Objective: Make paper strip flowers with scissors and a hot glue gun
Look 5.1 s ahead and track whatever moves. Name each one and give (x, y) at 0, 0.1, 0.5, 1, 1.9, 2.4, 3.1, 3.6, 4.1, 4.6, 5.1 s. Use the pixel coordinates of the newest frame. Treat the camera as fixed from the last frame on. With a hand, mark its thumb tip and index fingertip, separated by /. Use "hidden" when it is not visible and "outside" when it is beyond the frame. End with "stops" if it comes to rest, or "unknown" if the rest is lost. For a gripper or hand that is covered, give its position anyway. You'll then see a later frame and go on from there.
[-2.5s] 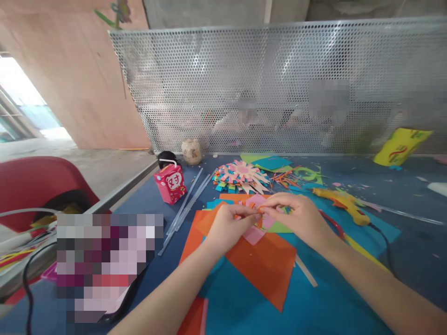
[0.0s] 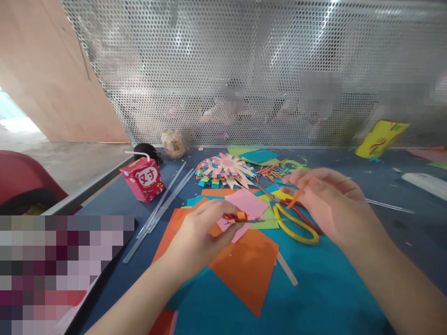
small paper strip flower with green and blue ring: (236, 219) (252, 231) (257, 234) (248, 228) (249, 224) (248, 225) (251, 230) stops
orange paper strip: (296, 197) (294, 196) (288, 226) (282, 245) (286, 245) (283, 250) (262, 202) (260, 203) (257, 202) (258, 201) (261, 204)
left hand: (239, 222)/(241, 217) (241, 233)/(251, 230) (238, 254)/(257, 256) (235, 243)/(250, 250) (233, 238)/(248, 240) (235, 236)/(246, 239) (249, 234)/(243, 222) (252, 233)/(241, 223) (255, 231)/(242, 220) (254, 231)/(241, 218) (254, 235)/(243, 219)
right hand: (305, 180)/(308, 181) (302, 188)/(305, 185) (296, 230)/(301, 235) (311, 248)/(288, 247) (293, 239)/(271, 241) (289, 239)/(269, 244) (266, 224)/(262, 207) (259, 218)/(258, 191) (263, 211)/(264, 193) (266, 208)/(265, 191) (263, 208)/(260, 195)

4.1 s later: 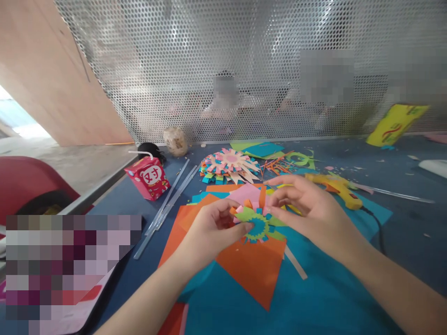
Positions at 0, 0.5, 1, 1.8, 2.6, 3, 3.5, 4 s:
orange paper strip: (263, 196) (263, 196) (266, 199) (295, 254) (292, 250) (292, 243) (291, 254) (290, 257)
left hand: (261, 226)/(247, 215) (260, 226)/(246, 213) (260, 230)/(248, 215) (242, 236)/(248, 232) (249, 237)/(254, 236) (248, 233)/(254, 236) (243, 231)/(258, 223) (244, 229)/(255, 224)
right hand: (269, 206)/(269, 187) (271, 203)/(270, 185) (268, 202)/(265, 189) (280, 252)/(276, 217) (291, 234)/(277, 237) (282, 229)/(278, 232) (282, 232)/(284, 230) (275, 249)/(269, 243)

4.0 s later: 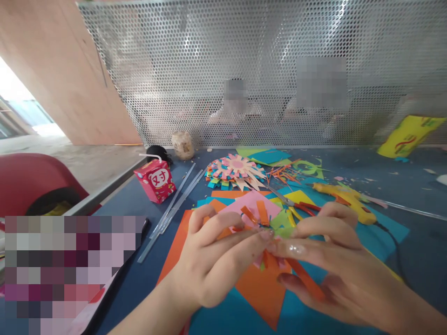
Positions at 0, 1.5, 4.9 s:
small paper strip flower with green and blue ring: (271, 237) (272, 237) (277, 220)
orange paper strip: (302, 274) (302, 263) hidden
left hand: (253, 239)/(265, 235) (260, 240)/(275, 234) (282, 302)/(246, 258)

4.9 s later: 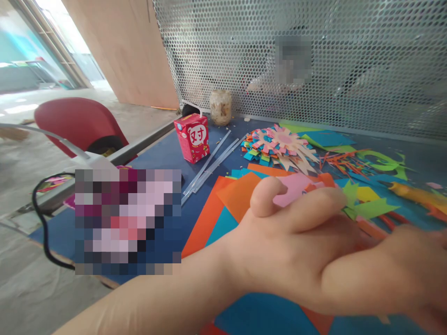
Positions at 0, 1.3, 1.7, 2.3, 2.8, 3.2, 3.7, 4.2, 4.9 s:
small paper strip flower with green and blue ring: (346, 212) (347, 209) (349, 210) (358, 211) (363, 231) (375, 230) (345, 226) (356, 227) (335, 214)
orange paper strip: hidden hidden hidden hidden (408, 278) (409, 262) (378, 252) (388, 254) hidden
left hand: (339, 308)/(281, 241) (343, 245)/(364, 236) (357, 248)/(368, 243) (361, 235)/(392, 226) (354, 240)/(409, 233) (356, 233)/(427, 219) (339, 224)/(398, 210) (336, 223)/(413, 211) (322, 210)/(408, 220)

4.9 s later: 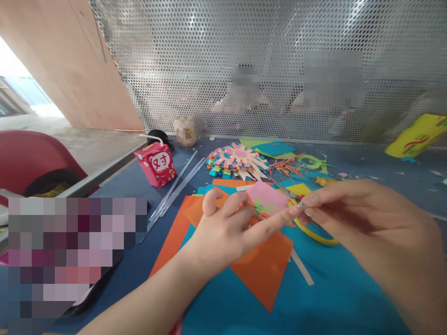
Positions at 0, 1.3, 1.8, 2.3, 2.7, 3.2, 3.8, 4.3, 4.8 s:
left hand: (254, 212)/(293, 208) (290, 241)/(268, 186) (274, 220)/(252, 173) (263, 210)/(249, 174) (262, 213)/(254, 172) (249, 205)/(245, 178) (268, 217)/(263, 174) (263, 215)/(258, 178) (248, 209)/(240, 176)
right hand: (309, 208)/(314, 202) (285, 217)/(290, 212) (285, 218)/(285, 213) (293, 211)/(288, 206) (291, 215)/(285, 208) (293, 220)/(282, 205) (310, 227)/(296, 217) unknown

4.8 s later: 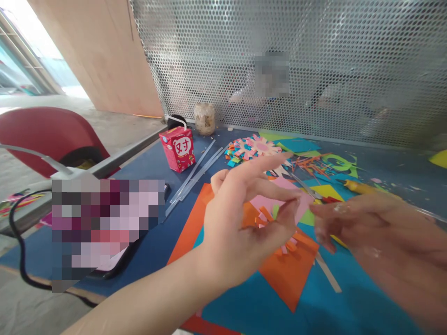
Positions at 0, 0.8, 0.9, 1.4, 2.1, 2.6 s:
left hand: (289, 202)/(301, 160) (291, 205)/(323, 177) (288, 208)/(324, 188) (284, 199)/(297, 158) (284, 208)/(294, 180) (287, 204)/(286, 178)
right hand: (359, 242)/(336, 215) (338, 246)/(316, 207) (340, 249)/(314, 206) (354, 247)/(325, 212) (338, 263)/(313, 214) (352, 251)/(323, 211)

